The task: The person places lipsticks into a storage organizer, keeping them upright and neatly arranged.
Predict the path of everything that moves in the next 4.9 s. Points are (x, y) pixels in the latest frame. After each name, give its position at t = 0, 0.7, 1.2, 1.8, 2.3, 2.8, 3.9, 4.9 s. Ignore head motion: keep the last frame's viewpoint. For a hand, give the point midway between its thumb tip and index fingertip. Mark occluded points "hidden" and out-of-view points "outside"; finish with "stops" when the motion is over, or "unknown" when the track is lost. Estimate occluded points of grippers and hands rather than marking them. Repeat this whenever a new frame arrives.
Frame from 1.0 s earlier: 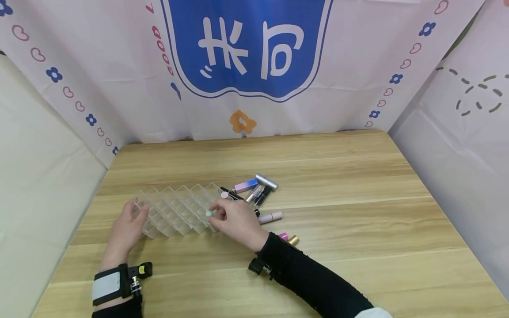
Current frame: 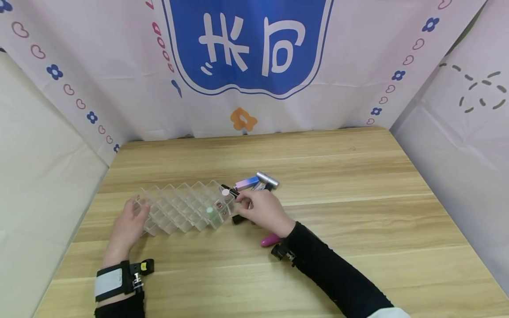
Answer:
pale pink lip gloss tube: (268, 216) (268, 216) (268, 216) (264, 216) (264, 216) (266, 217) (266, 214) (250, 190)
right hand: (230, 206) (247, 213) (254, 215) (267, 216) (268, 216) (268, 214) (259, 207) (242, 181)

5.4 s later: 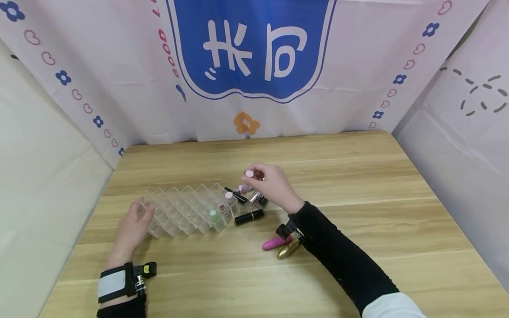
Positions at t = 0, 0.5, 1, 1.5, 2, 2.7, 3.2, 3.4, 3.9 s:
pale pink lip gloss tube: (247, 181) (239, 178) (230, 180) (225, 184) (223, 188) (223, 190) stops
right hand: (236, 177) (228, 175) (219, 177) (214, 181) (211, 186) (211, 188) (212, 190) stops

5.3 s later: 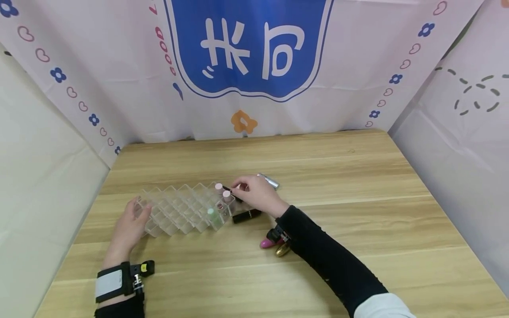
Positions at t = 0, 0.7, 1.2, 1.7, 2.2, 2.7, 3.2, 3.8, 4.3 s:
black lipstick with gold band: (247, 216) (247, 216) (247, 216) (246, 215) (245, 214) (245, 214) (244, 211) (245, 202) (244, 193)
right hand: (225, 190) (238, 207) (241, 212) (242, 216) (243, 215) (243, 215) (241, 212) (238, 203) (237, 190)

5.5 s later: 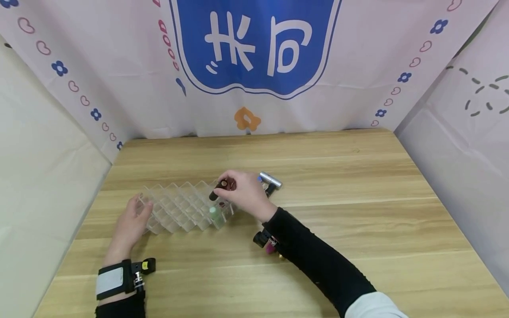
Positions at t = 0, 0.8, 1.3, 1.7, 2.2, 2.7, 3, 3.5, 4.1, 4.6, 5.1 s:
right hand: (210, 187) (205, 194) (204, 194) (204, 195) (204, 195) (204, 195) (204, 197) (209, 193) (228, 195) (248, 203) (262, 221)

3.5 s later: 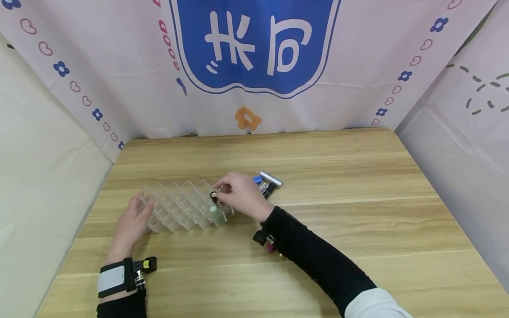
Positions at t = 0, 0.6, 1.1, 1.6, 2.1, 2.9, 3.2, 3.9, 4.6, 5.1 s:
magenta bullet-shaped lipstick: (271, 247) (271, 247) (271, 247) (271, 247) (279, 241) (273, 239) (269, 235) (264, 221) (253, 202) (237, 192)
right hand: (209, 192) (228, 194) (248, 202) (262, 220) (265, 240) (263, 240) (259, 236) (253, 223) (240, 203) (225, 192)

